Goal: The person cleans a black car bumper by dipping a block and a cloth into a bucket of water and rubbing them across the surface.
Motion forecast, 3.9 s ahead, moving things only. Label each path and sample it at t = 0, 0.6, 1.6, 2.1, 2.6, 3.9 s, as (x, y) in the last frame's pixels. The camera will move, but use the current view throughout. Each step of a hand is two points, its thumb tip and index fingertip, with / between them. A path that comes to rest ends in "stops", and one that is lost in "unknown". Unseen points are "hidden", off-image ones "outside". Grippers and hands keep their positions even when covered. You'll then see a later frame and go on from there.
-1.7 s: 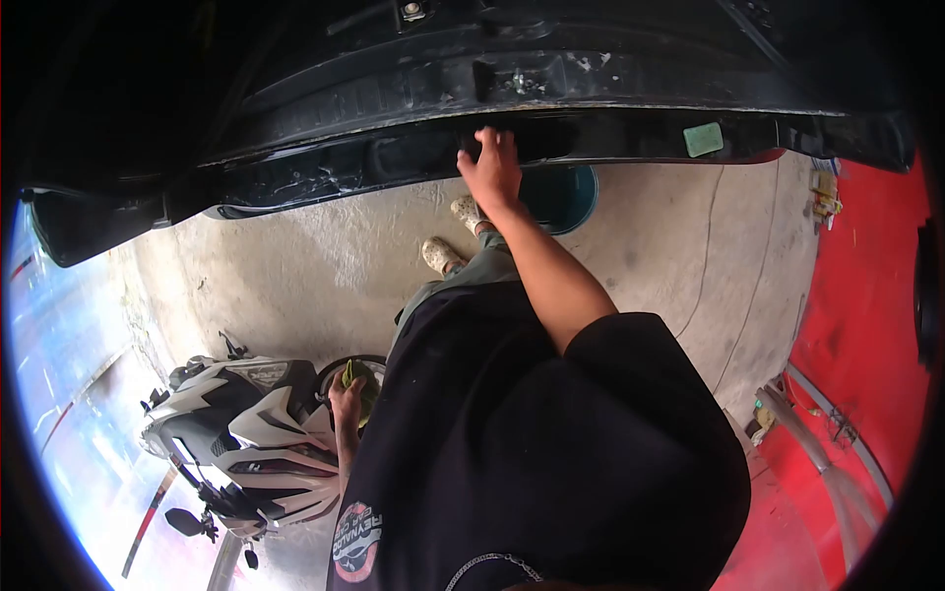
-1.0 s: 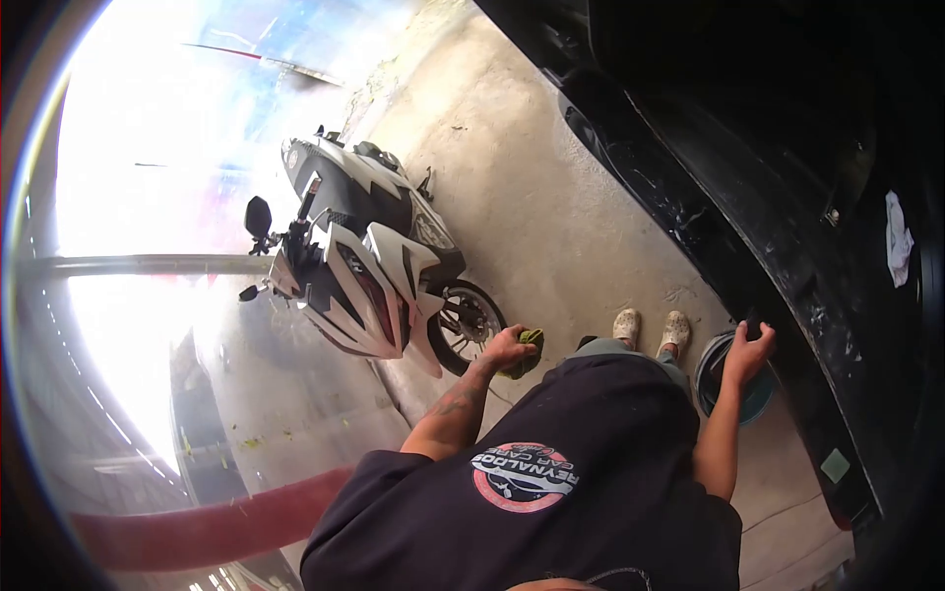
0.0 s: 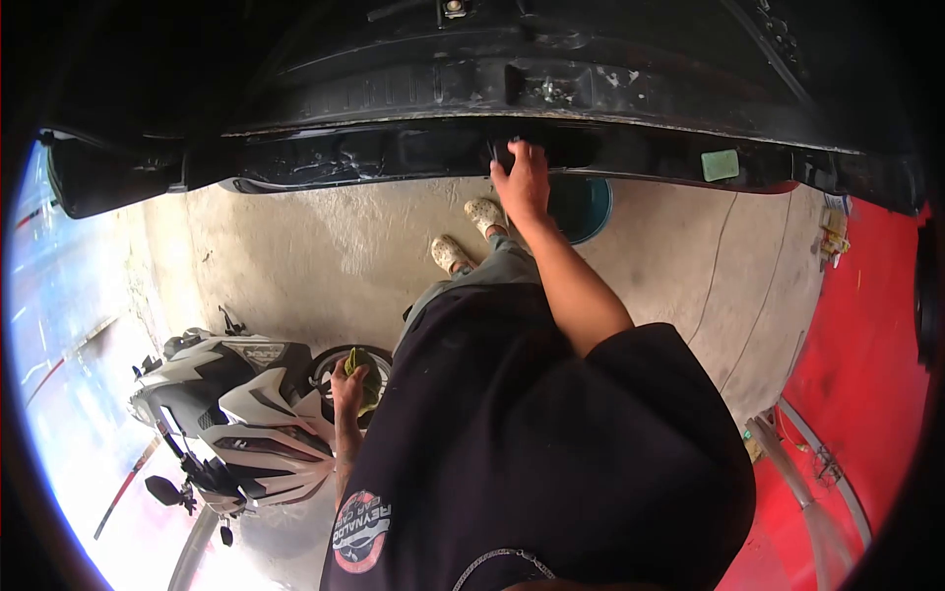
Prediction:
black sanding block: (505, 155) (516, 159) (543, 167) (559, 173) (566, 155) (521, 147)
yellow-green cloth: (363, 378) (360, 375) (362, 371) (361, 370) (361, 366) (354, 361)
right hand: (495, 165)/(511, 148) (508, 170)/(523, 152) (535, 175)/(549, 157) (551, 181)/(567, 163) (560, 159)/(574, 143) (515, 154)/(530, 138)

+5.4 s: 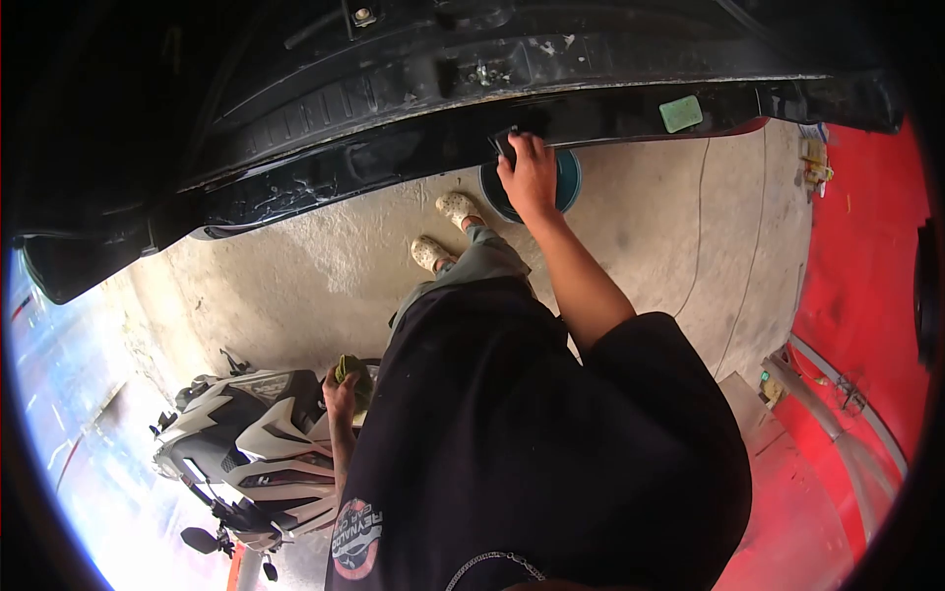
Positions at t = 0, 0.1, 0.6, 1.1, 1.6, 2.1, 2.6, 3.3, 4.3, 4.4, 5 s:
black sanding block: (505, 145) (505, 149) (490, 133) (476, 133) (456, 158) (440, 156) (435, 140) (454, 144) (483, 158) (485, 145) (500, 147)
right hand: (502, 157)/(511, 136) (502, 162)/(510, 141) (486, 143)/(495, 123) (470, 147)/(480, 128) (451, 172)/(462, 152) (432, 168)/(446, 147) (428, 152)/(442, 131) (447, 155)/(460, 134) (479, 169)/(489, 149) (479, 156)/(490, 135) (494, 158)/(506, 137)

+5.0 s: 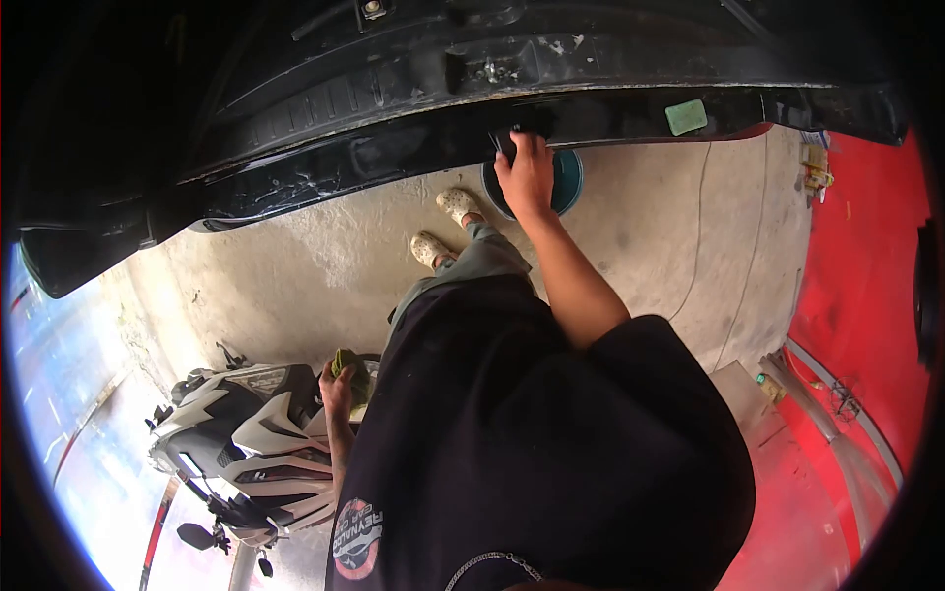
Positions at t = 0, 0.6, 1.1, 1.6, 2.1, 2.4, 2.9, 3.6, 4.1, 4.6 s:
black sanding block: (506, 145) (519, 134) (518, 137) (510, 127) (474, 132) (516, 141) (512, 149) (490, 141) (477, 157) (454, 145)
right hand: (500, 156)/(513, 135) (512, 145)/(526, 123) (514, 152)/(526, 131) (498, 135)/(514, 117) (465, 139)/(481, 120) (508, 151)/(522, 133) (506, 158)/(517, 138) (482, 151)/(494, 132) (470, 164)/(480, 144) (448, 154)/(459, 134)

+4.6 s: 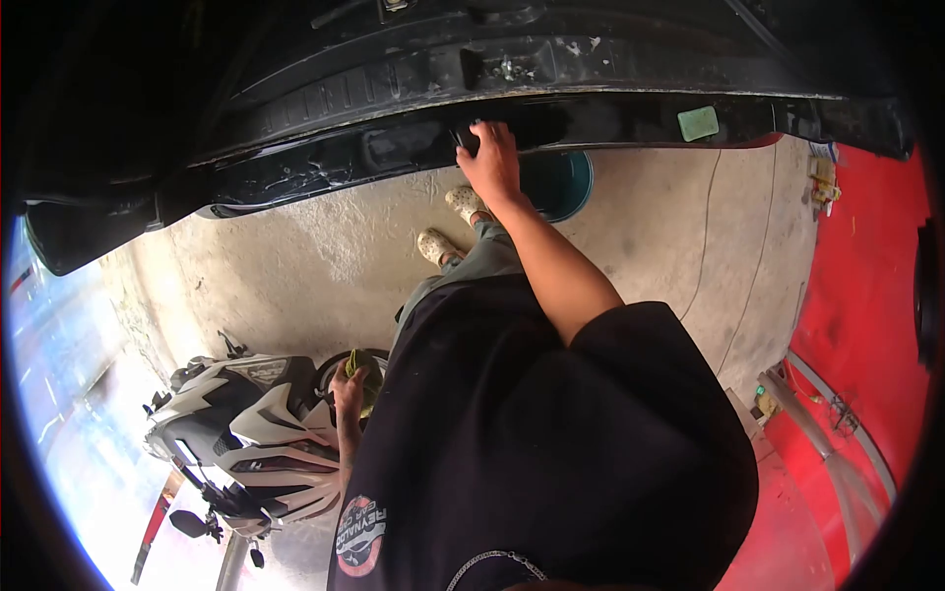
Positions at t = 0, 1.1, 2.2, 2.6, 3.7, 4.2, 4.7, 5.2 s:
black sanding block: (468, 140) (477, 159) (510, 145) (523, 148) (469, 129) (458, 127) (465, 147) (474, 129)
right hand: (462, 149)/(474, 129) (469, 169)/(483, 147) (502, 157)/(515, 136) (516, 157)/(528, 138) (461, 137)/(477, 119) (450, 137)/(467, 118) (460, 154)/(476, 136) (462, 132)/(485, 118)

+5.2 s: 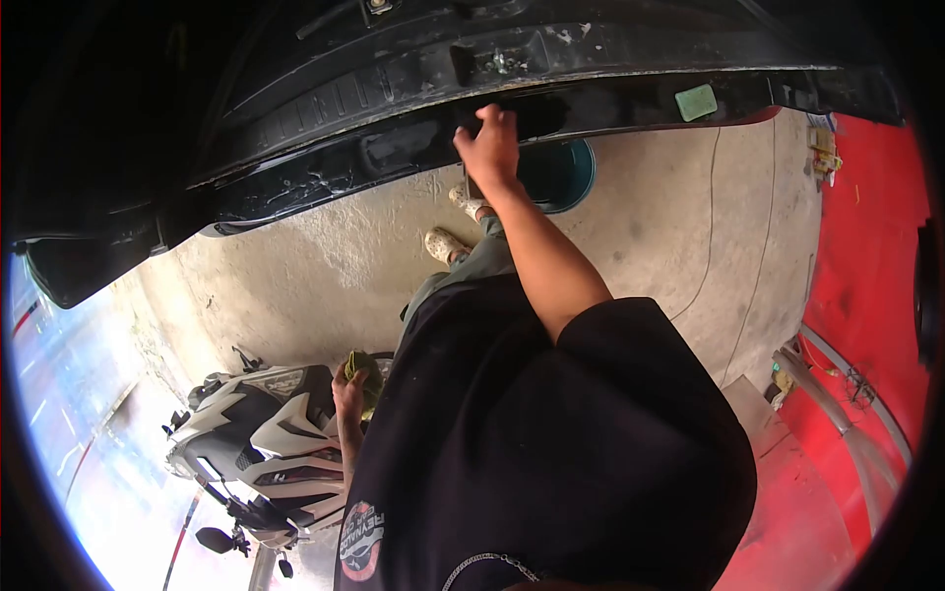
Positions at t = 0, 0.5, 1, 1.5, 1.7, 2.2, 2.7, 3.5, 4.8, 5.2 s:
black sanding block: (471, 126) (486, 136) (521, 145) (530, 122) (531, 150) (468, 249) (391, 333) (394, 386) (401, 377) (391, 353)
yellow-green cloth: (365, 380) (369, 381) (366, 389) (350, 396) (364, 371) (478, 309) (401, 372) (412, 419) (407, 407) (393, 384)
light green rectangular pad: (695, 102) (695, 102) (695, 102) (695, 102) (695, 102) (695, 102) (693, 101) (452, 122) (599, 105) (526, 116)
left hand: (363, 370)/(358, 360) (367, 373)/(362, 364) (363, 379)/(358, 369) (314, 382)/(336, 371) (337, 349)/(349, 344) (479, 261)/(468, 250) (388, 340)/(375, 336) (391, 393)/(385, 391) (396, 379)/(389, 377) (385, 357)/(379, 356)
right hand: (460, 130)/(481, 114) (476, 145)/(492, 127) (515, 154)/(527, 134) (523, 130)/(534, 111) (526, 160)/(537, 141) (485, 257)/(464, 234) (684, 95)/(710, 112) (473, 124)/(455, 118) (595, 122)/(604, 98) (523, 136)/(534, 106)

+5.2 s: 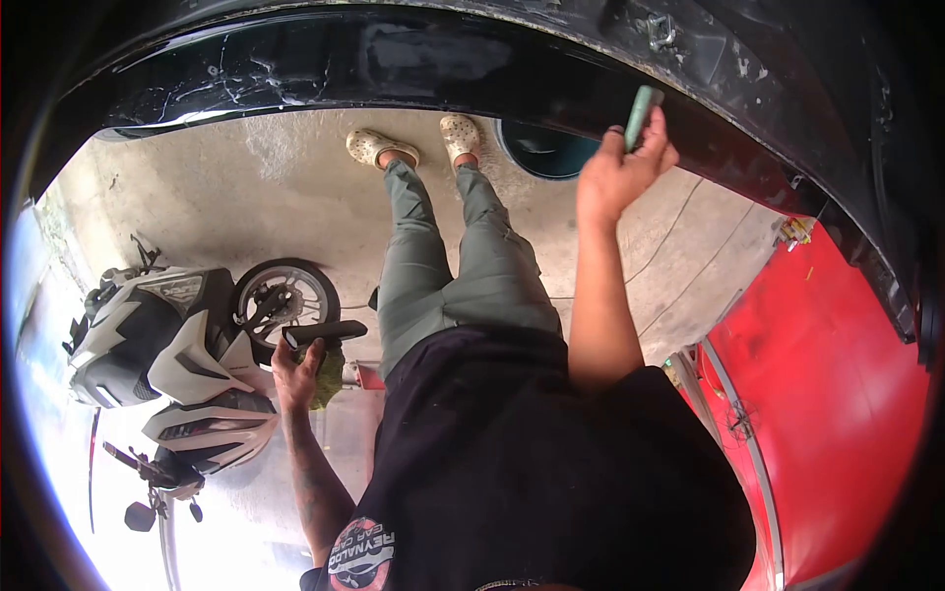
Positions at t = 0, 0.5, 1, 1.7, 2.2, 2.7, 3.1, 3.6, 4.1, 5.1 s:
black sanding block: (325, 332) (323, 345) (325, 353) (329, 353) (333, 360) (322, 368) (297, 410) (319, 392) (338, 370) (364, 380)
yellow-green cloth: (326, 375) (324, 388) (328, 399) (334, 399) (336, 405) (329, 409) (318, 440) (334, 425) (347, 406) (355, 442)
light green rectangular pad: (641, 117) (375, 65) (399, 159) (635, 245) (750, 228) (678, 134) (241, 165) (613, 225) (593, 219) (838, 360)
left hand: (318, 341)/(308, 332) (315, 352)/(307, 346) (315, 363)/(304, 352) (317, 365)/(305, 353) (320, 371)/(305, 360) (311, 378)/(301, 366) (295, 412)/(286, 407) (315, 396)/(305, 389) (331, 383)/(318, 374) (337, 420)/(320, 368)
right hand: (618, 133)/(653, 108) (374, 106)/(409, 43) (390, 163)/(388, 142) (629, 230)/(635, 225) (732, 225)/(753, 216) (616, 132)/(669, 103) (257, 154)/(243, 126) (610, 213)/(612, 207) (587, 210)/(594, 196) (471, 399)/(453, 346)

